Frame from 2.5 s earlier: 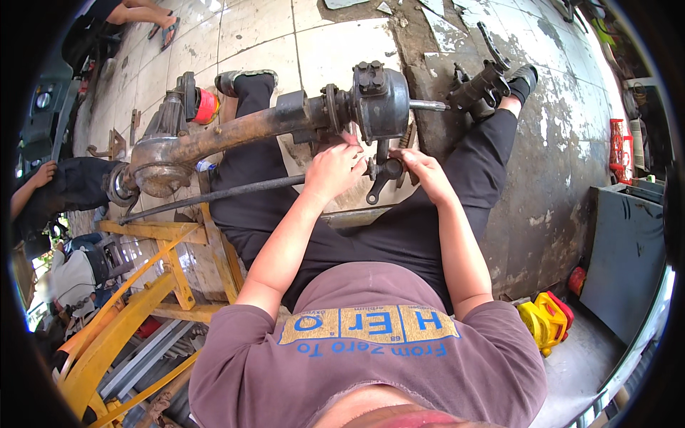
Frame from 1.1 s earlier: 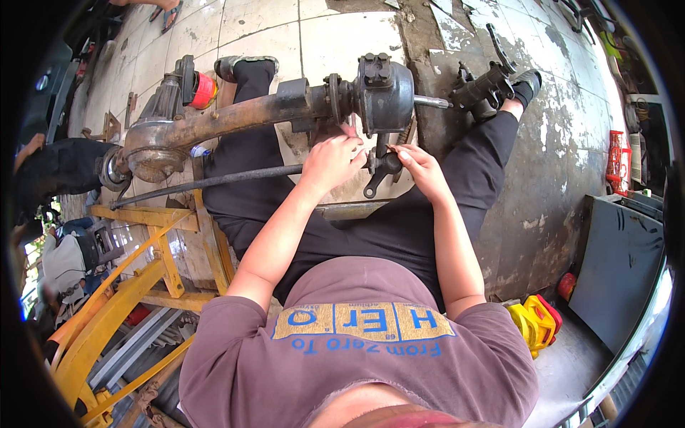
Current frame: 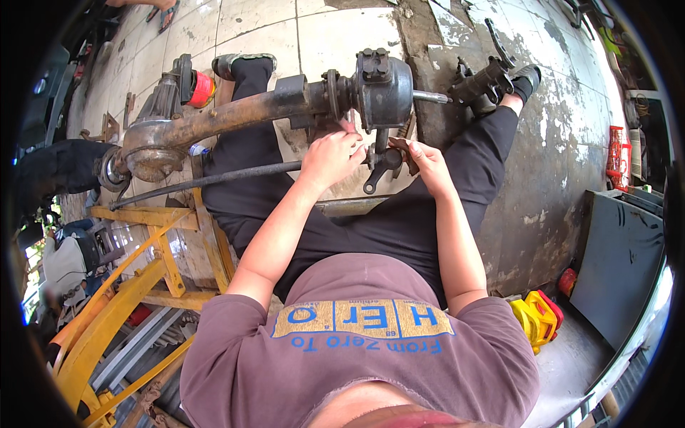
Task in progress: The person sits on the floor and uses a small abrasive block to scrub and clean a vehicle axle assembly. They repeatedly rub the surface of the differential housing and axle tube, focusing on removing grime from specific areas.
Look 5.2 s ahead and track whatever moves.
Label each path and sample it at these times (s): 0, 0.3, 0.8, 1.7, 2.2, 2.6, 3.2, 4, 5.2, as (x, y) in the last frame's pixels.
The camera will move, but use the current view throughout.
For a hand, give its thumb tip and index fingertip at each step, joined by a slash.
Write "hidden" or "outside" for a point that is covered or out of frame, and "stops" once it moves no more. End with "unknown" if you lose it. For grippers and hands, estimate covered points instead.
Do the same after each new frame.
worn folded sandpaper piece: (400, 144) (394, 145) (394, 145) (413, 80) (404, 76) (397, 85) (404, 66) stops
left hand: (361, 150)/(358, 141) (362, 150)/(357, 141) (361, 149)/(358, 141) (362, 148)/(354, 143) (356, 133)/(356, 125) (369, 109)/(357, 76) (375, 107)/(355, 76) (373, 111)/(356, 76) (371, 106)/(354, 75)
right hand: (404, 146)/(395, 147) (403, 145)/(394, 146) (400, 145)/(392, 145) (411, 91)/(412, 76) (398, 89)/(406, 67) (397, 98)/(402, 77) (404, 77)/(408, 62) stops

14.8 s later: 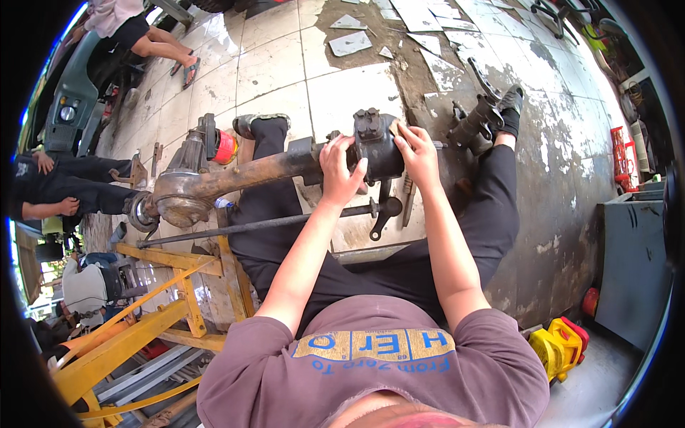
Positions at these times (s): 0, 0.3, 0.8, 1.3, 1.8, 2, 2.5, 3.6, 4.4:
worn folded sandpaper piece: (395, 127) (393, 130) (403, 129) (404, 130) (414, 133) (397, 134) (405, 133) (390, 139) (410, 134)

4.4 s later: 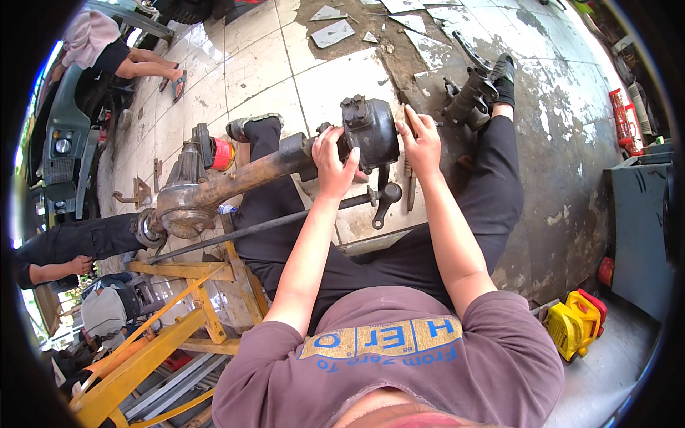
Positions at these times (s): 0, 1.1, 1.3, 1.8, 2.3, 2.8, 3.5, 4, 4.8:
worn folded sandpaper piece: (402, 117) (446, 134) (455, 151) (441, 148) stops
brown curled sandpaper sheet: (466, 162) hidden hidden (458, 158) (468, 153) (440, 122) (406, 120) (403, 127) (381, 134)
gray-brown sandpaper piece: hidden hidden hidden hidden hidden (437, 128) (400, 129) (393, 135) (364, 147)
left hand: (358, 150)/(340, 129) (358, 153)/(340, 132) (356, 150)/(339, 130) (354, 150)/(337, 131) (360, 148)/(343, 128) (361, 147)/(345, 128) (357, 149)/(341, 129) (356, 149)/(339, 129) (378, 161)/(361, 142)
right hand: (392, 125)/(401, 109) (454, 112)/(441, 111) (470, 127)/(458, 129) (460, 162)/(461, 157) (468, 146)/(469, 146) (448, 119)/(445, 115) (408, 121)/(402, 114) (397, 128)/(399, 120) (374, 144)/(379, 135)

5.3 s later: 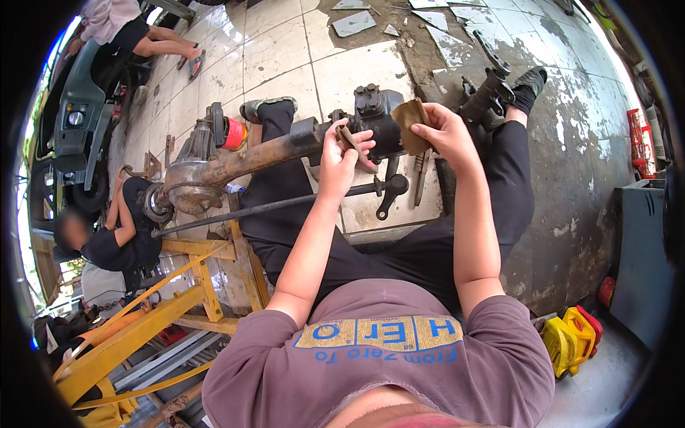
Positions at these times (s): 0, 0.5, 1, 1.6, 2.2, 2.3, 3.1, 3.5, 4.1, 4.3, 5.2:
brown curled sandpaper sheet: (411, 125) (453, 121) (441, 112) (440, 120) (470, 139) stops
gray-brown sandpaper piece: (352, 146) (386, 139) (386, 144) (391, 141) (387, 129) (379, 128) (383, 146) (378, 146) (378, 145) (380, 150) (390, 159)
left hand: (356, 142)/(352, 122) (384, 142)/(380, 125) (388, 143)/(390, 136) (390, 141)/(387, 132) (384, 137)/(377, 123) (380, 137)/(374, 124) (380, 148)/(381, 133) (374, 142)/(372, 130) (369, 143)/(361, 126) (370, 144)/(369, 130) (388, 154)/(381, 140)
right hand: (412, 126)/(412, 111) (455, 122)/(458, 107) (448, 116)/(448, 108) (447, 117)/(448, 104) (393, 142)/(389, 136) (385, 139)/(384, 128) (388, 142)/(388, 138) (389, 145)/(389, 138) (386, 144)/(395, 137) (384, 147)/(394, 139) (395, 162)/(400, 149)

